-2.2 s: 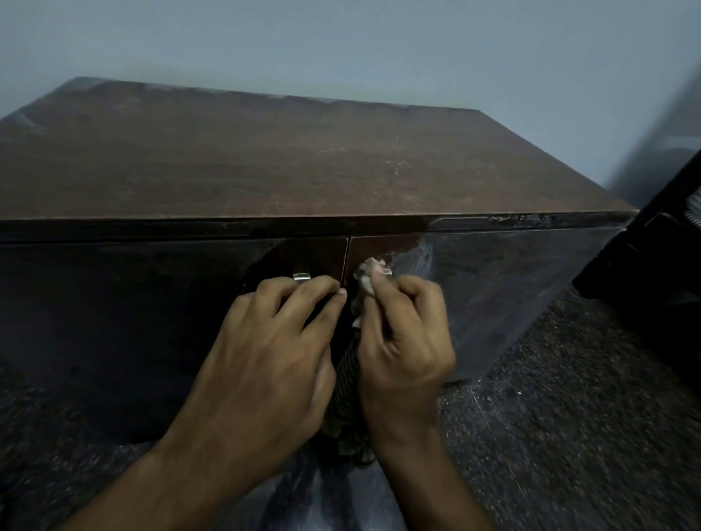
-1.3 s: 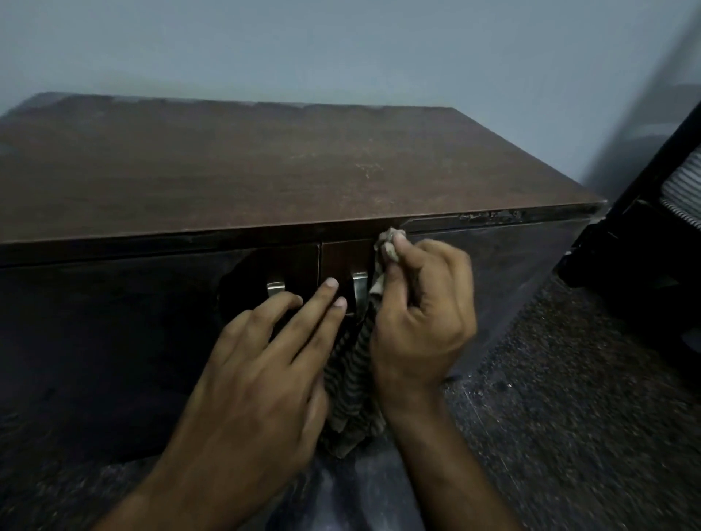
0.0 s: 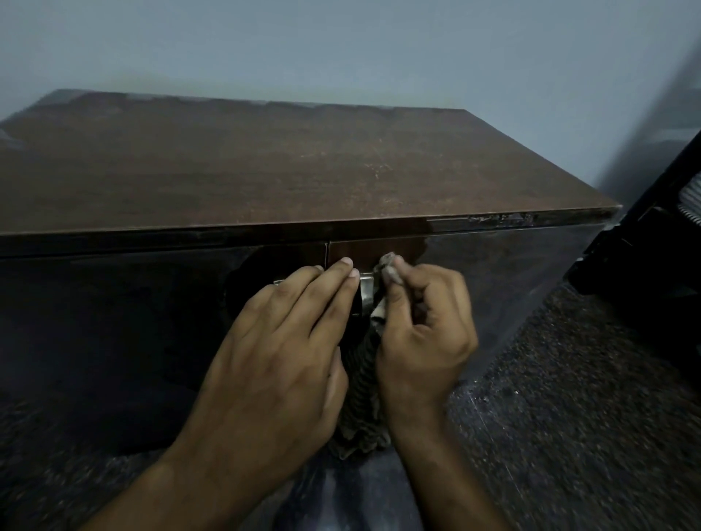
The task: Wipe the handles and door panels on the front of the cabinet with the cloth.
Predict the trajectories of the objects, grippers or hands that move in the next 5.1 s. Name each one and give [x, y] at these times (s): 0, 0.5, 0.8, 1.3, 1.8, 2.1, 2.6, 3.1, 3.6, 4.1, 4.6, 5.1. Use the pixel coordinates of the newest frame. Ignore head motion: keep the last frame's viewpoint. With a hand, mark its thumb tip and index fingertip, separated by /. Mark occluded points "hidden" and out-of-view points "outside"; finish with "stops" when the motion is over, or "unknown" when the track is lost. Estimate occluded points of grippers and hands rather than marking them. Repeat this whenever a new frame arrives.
striped cleaning cloth: [363, 367] [366, 356] [353, 385] [358, 401] [361, 392] [352, 403] [342, 419] [329, 431] [329, 391] [363, 378] stops
left hand: [334, 352]/[348, 277] [331, 353]/[344, 279] [327, 363]/[340, 286] [331, 366]/[338, 286] [330, 366]/[335, 286] [327, 369]/[334, 286] [327, 369]/[334, 287] [320, 384]/[330, 296] [314, 383]/[325, 301] [315, 387]/[326, 304] stops
right hand: [399, 277]/[400, 272] [414, 254]/[414, 249] [384, 316]/[380, 312] [391, 319]/[387, 319] [396, 305]/[394, 306] [379, 328]/[378, 331] [366, 340]/[363, 340] [342, 334]/[340, 338] [350, 329]/[354, 334] [444, 302]/[435, 304] [404, 284]/[376, 289] [408, 298]/[384, 303]

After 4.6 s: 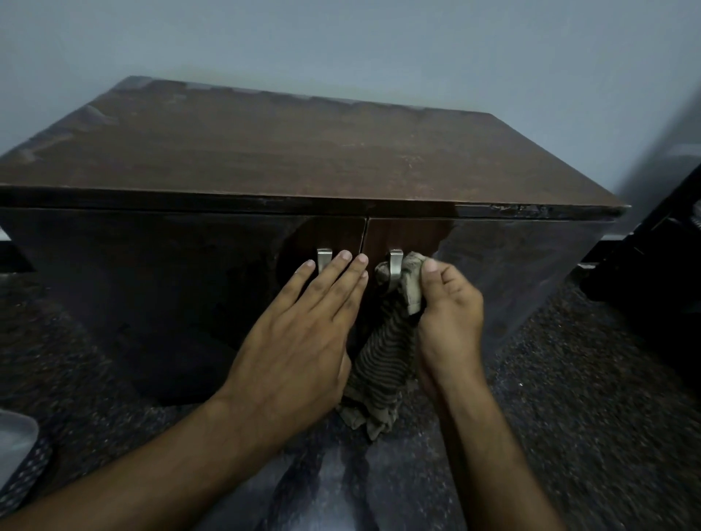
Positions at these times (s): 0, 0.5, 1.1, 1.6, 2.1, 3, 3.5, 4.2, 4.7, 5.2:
striped cleaning cloth: [387, 345] [384, 348] [385, 349] [390, 276] [394, 250] [392, 260] [412, 245] [411, 272] [422, 243] [434, 221]
left hand: [345, 343]/[359, 271] [344, 345]/[358, 272] [346, 345]/[360, 272] [348, 339]/[356, 276] [342, 315]/[358, 252] [340, 323]/[353, 261] [346, 331]/[363, 264] [359, 335]/[369, 266] [364, 312]/[375, 241] [360, 311]/[373, 241]
right hand: [428, 263]/[403, 266] [430, 277]/[408, 280] [443, 272]/[417, 279] [359, 317]/[369, 272] [352, 297]/[375, 245] [367, 317]/[373, 260] [375, 305]/[402, 240] [370, 332]/[416, 266] [381, 306]/[414, 237] [390, 288]/[420, 216]

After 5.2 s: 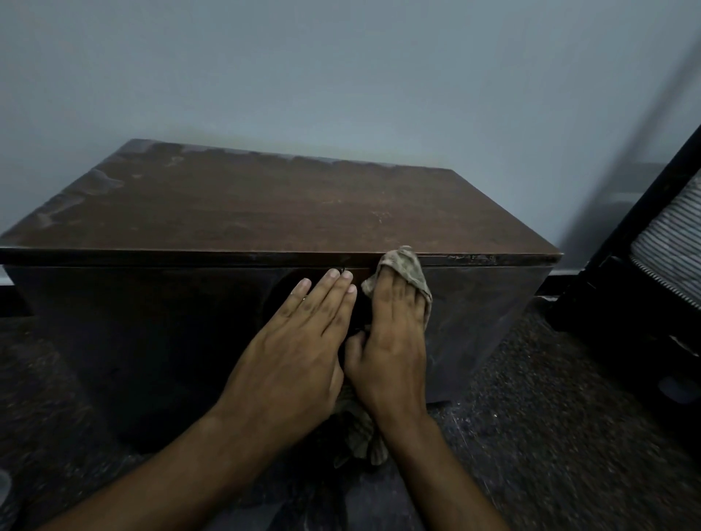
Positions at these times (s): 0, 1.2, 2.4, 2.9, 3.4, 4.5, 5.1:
striped cleaning cloth: [401, 269] [377, 336] [350, 311] [347, 310] [323, 312] [290, 389] [279, 382]
left hand: [337, 351]/[349, 288] [331, 382]/[339, 322] [311, 369]/[325, 326] [308, 356]/[314, 324] [299, 356]/[308, 331] [279, 331]/[280, 305] [261, 338]/[265, 309]
right hand: [365, 328]/[389, 265] [343, 393]/[374, 333] [305, 341]/[325, 308] [292, 348]/[318, 307] [299, 349]/[314, 316] [303, 338]/[294, 305] [285, 314]/[283, 291]

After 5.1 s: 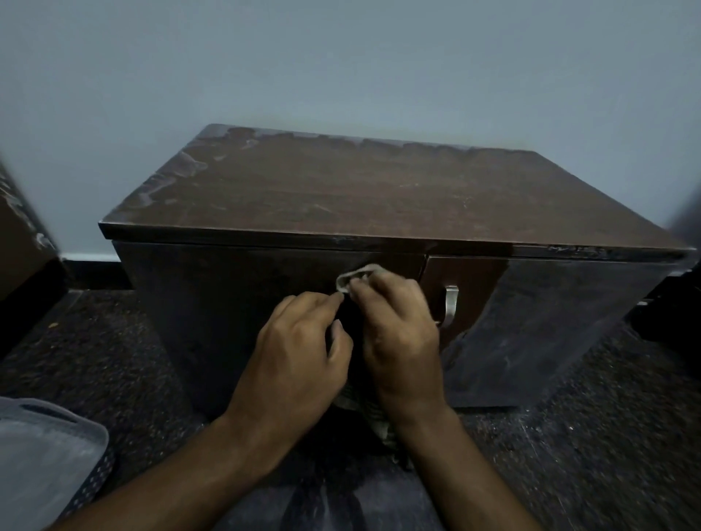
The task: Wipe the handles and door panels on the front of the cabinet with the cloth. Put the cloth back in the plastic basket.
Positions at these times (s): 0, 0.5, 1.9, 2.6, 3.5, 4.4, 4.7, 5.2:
striped cleaning cloth: [357, 372] [375, 368] [394, 389] [395, 401] [386, 387] [81, 433] outside outside
left hand: [339, 325]/[341, 295] [338, 334]/[344, 303] [367, 398]/[370, 349] [379, 376]/[394, 378] [371, 390]/[382, 382] [44, 396]/[103, 421] outside outside
right hand: [363, 301]/[362, 277] [399, 289]/[396, 275] [412, 321]/[418, 317] [399, 381]/[381, 395] [403, 366]/[368, 369] [77, 406]/[86, 405] outside outside

